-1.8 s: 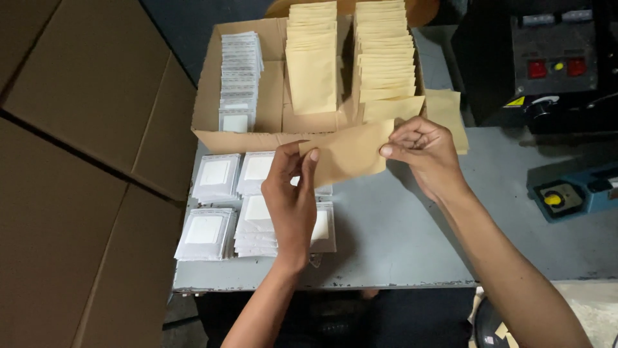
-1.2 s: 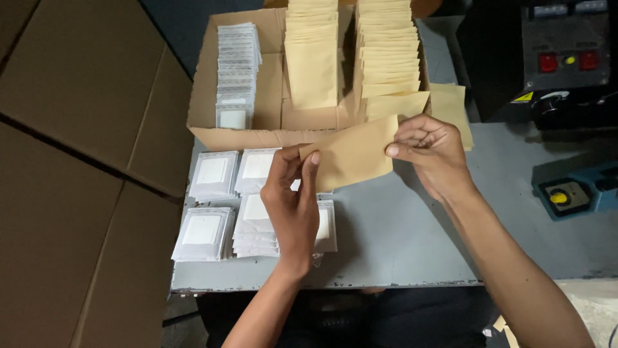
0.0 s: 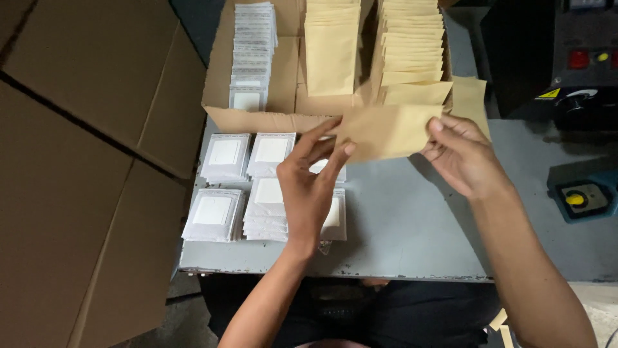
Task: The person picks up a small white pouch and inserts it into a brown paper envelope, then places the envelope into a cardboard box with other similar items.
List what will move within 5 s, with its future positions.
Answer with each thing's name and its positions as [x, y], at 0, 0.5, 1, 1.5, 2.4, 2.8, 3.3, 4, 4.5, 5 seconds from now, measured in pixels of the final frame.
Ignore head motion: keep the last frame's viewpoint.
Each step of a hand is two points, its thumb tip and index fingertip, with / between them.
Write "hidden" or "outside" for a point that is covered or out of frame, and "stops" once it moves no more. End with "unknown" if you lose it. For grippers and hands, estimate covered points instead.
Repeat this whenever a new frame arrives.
brown paper envelope: [388, 132] [380, 151] [386, 147] [299, 197] [256, 188] [253, 188] [262, 174] [276, 160] [297, 166] [308, 168]
small white pouch: [333, 213] [333, 213] [333, 213] [333, 213] [323, 212] [341, 216] [377, 152] [368, 146] stops
left hand: [353, 145]/[341, 123] [334, 142]/[341, 141] [343, 177]/[335, 154] [304, 243]/[250, 158] [250, 192]/[216, 156] [245, 192]/[217, 158] [234, 178]/[223, 155] [271, 159]/[234, 146] [304, 163]/[254, 150] [316, 163]/[268, 149]
right hand: [438, 129]/[420, 122] [427, 137]/[414, 144] [435, 133]/[438, 150] [331, 246]/[324, 213] [313, 238]/[347, 224] [340, 239]/[356, 214] [373, 175]/[396, 155] [358, 158]/[372, 151] [356, 163]/[375, 146] [365, 160]/[370, 150]

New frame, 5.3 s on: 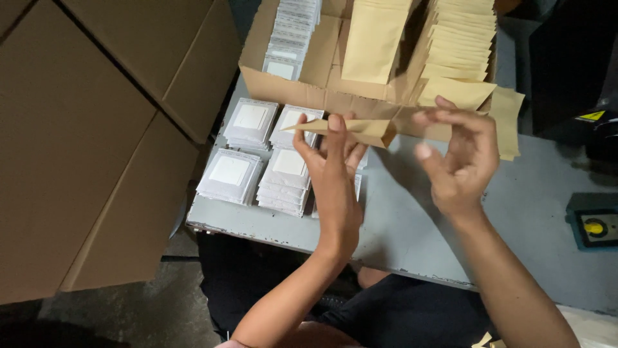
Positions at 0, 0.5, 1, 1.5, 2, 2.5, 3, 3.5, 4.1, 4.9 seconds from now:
brown paper envelope: [344, 130] [424, 135] [379, 119] [400, 172] [409, 55] [375, 46] [374, 50] [375, 51] [377, 51] [388, 53]
left hand: [328, 121]/[309, 111] [408, 139]/[387, 114] [341, 119]/[346, 109] [378, 160]/[375, 153] [373, 15]/[372, 20] [331, 12]/[349, 19] [330, 19]/[348, 20] [340, 24]/[343, 17] [342, 82]/[348, 65] [373, 84]/[363, 89]
right hand: [418, 141]/[443, 118] [430, 126]/[436, 110] [392, 149]/[389, 150] [402, 157]/[407, 151] [440, 20]/[446, 14] [407, 23]/[408, 19] [409, 27]/[404, 22] [437, 14]/[411, 17] outside [553, 84]/[556, 79]

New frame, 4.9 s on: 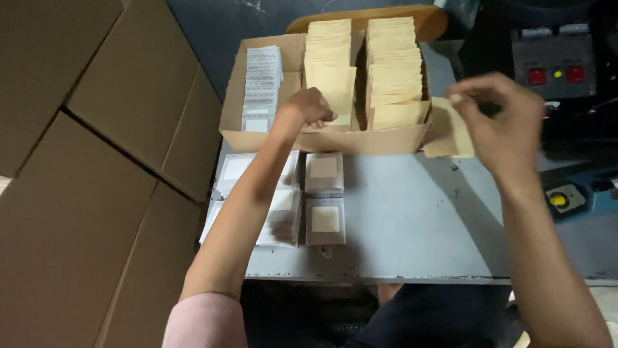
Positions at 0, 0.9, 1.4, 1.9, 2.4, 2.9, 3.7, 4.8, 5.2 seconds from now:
brown paper envelope: [332, 96] [324, 95] [325, 93] [324, 91] [326, 90] [318, 79] stops
brown paper envelope: [448, 129] [448, 129] [448, 129] [448, 129] [448, 129] [448, 129] [437, 130] [323, 99] [343, 90]
left hand: [334, 119]/[326, 125] [328, 122]/[332, 111] [322, 124]/[320, 119] [321, 126]/[329, 113] [328, 100]/[331, 106] [344, 79]/[346, 81] [351, 151]/[354, 144] [298, 107]/[315, 112] [316, 108]/[300, 88]
right hand: [453, 94]/[452, 91] [348, 72]/[340, 66] [350, 72]/[343, 58] [346, 76]/[346, 53] [405, 23]/[410, 16] [470, 134]/[476, 133] [474, 143]/[472, 161] [380, 114]/[389, 99] [389, 116]/[389, 118]

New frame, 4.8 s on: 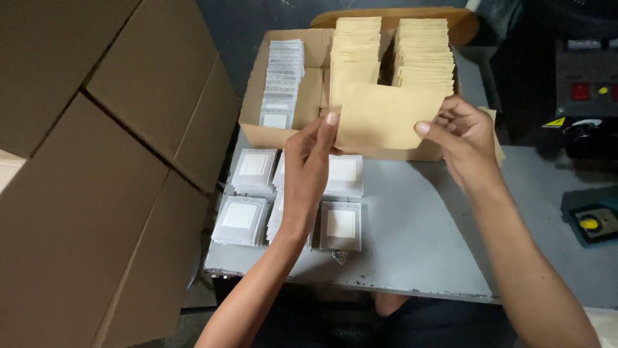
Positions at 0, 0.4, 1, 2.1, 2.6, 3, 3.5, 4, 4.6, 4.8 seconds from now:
brown paper envelope: [390, 117] [413, 114] [385, 130] [387, 139] [379, 149] [367, 150] [371, 150] [373, 156] [373, 161] [376, 155]
left hand: [336, 115]/[352, 120] [359, 119]/[337, 93] [346, 141]/[338, 119] [346, 150]/[344, 139] [343, 158]/[342, 147] [350, 167]/[340, 153] [353, 167]/[342, 157] [334, 155]/[342, 154] [332, 153]/[337, 154] [354, 170]/[336, 139]
right hand: [416, 126]/[427, 110] [430, 130]/[428, 131] [408, 137]/[413, 118] [409, 140]/[410, 147] [407, 145]/[403, 142] [400, 157]/[401, 151] [408, 159]/[394, 152] [421, 156]/[403, 149] [414, 155]/[395, 158] [419, 149]/[423, 164]

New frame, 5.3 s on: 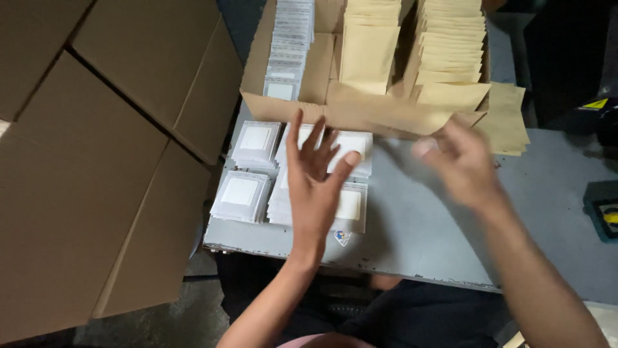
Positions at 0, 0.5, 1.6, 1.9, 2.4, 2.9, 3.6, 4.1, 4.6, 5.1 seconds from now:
brown paper envelope: [386, 114] [344, 140] [269, 147] [270, 142] [292, 130] [331, 128] [345, 137] [344, 139] [358, 141] [405, 140]
small white pouch: [349, 206] [349, 206] [346, 208] [369, 208] [384, 117] [411, 138] [404, 140] [397, 144] hidden hidden
left hand: [354, 155]/[300, 111] [359, 152]/[306, 101] [269, 147]/[229, 124] [268, 140]/[234, 123] [282, 123]/[265, 127] [338, 121]/[295, 128] [356, 130]/[299, 133] [356, 131]/[301, 132] [374, 131]/[314, 140] [362, 128]/[386, 142]
right hand: [418, 142]/[414, 113] [368, 185]/[365, 156] [351, 224]/[372, 197] [377, 230]/[393, 183] [395, 128]/[408, 115] [404, 142]/[412, 132] [400, 146]/[402, 135] [394, 152]/[414, 120] [402, 158]/[409, 122] [398, 145]/[407, 129]

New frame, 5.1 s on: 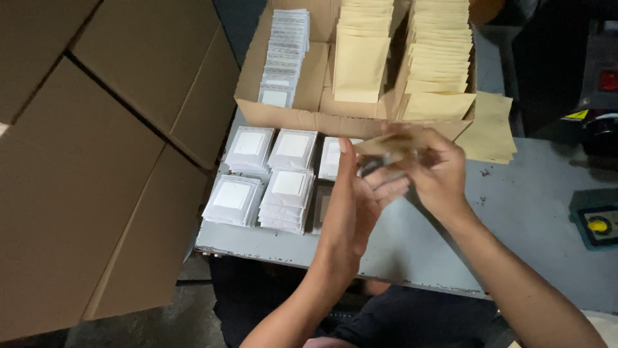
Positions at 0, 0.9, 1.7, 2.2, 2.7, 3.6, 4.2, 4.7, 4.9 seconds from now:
brown paper envelope: [388, 147] [358, 124] [362, 162] [360, 63] [352, 76] [354, 75] [354, 73] [352, 68] [352, 68]
left hand: [343, 134]/[371, 148] [342, 143]/[343, 130] [345, 153]/[338, 149] [316, 41]/[330, 39] [320, 52]/[330, 54] [326, 70]/[325, 74] [346, 107]/[343, 111] [328, 39]/[348, 35] [332, 81]/[335, 110]
right hand: [381, 151]/[391, 136] [382, 156]/[371, 144] [394, 136]/[391, 131] [388, 33]/[394, 27] [389, 56]/[381, 54] [388, 47]/[382, 42] [389, 24]/[385, 19] [508, 110]/[514, 97] [512, 138]/[516, 139]

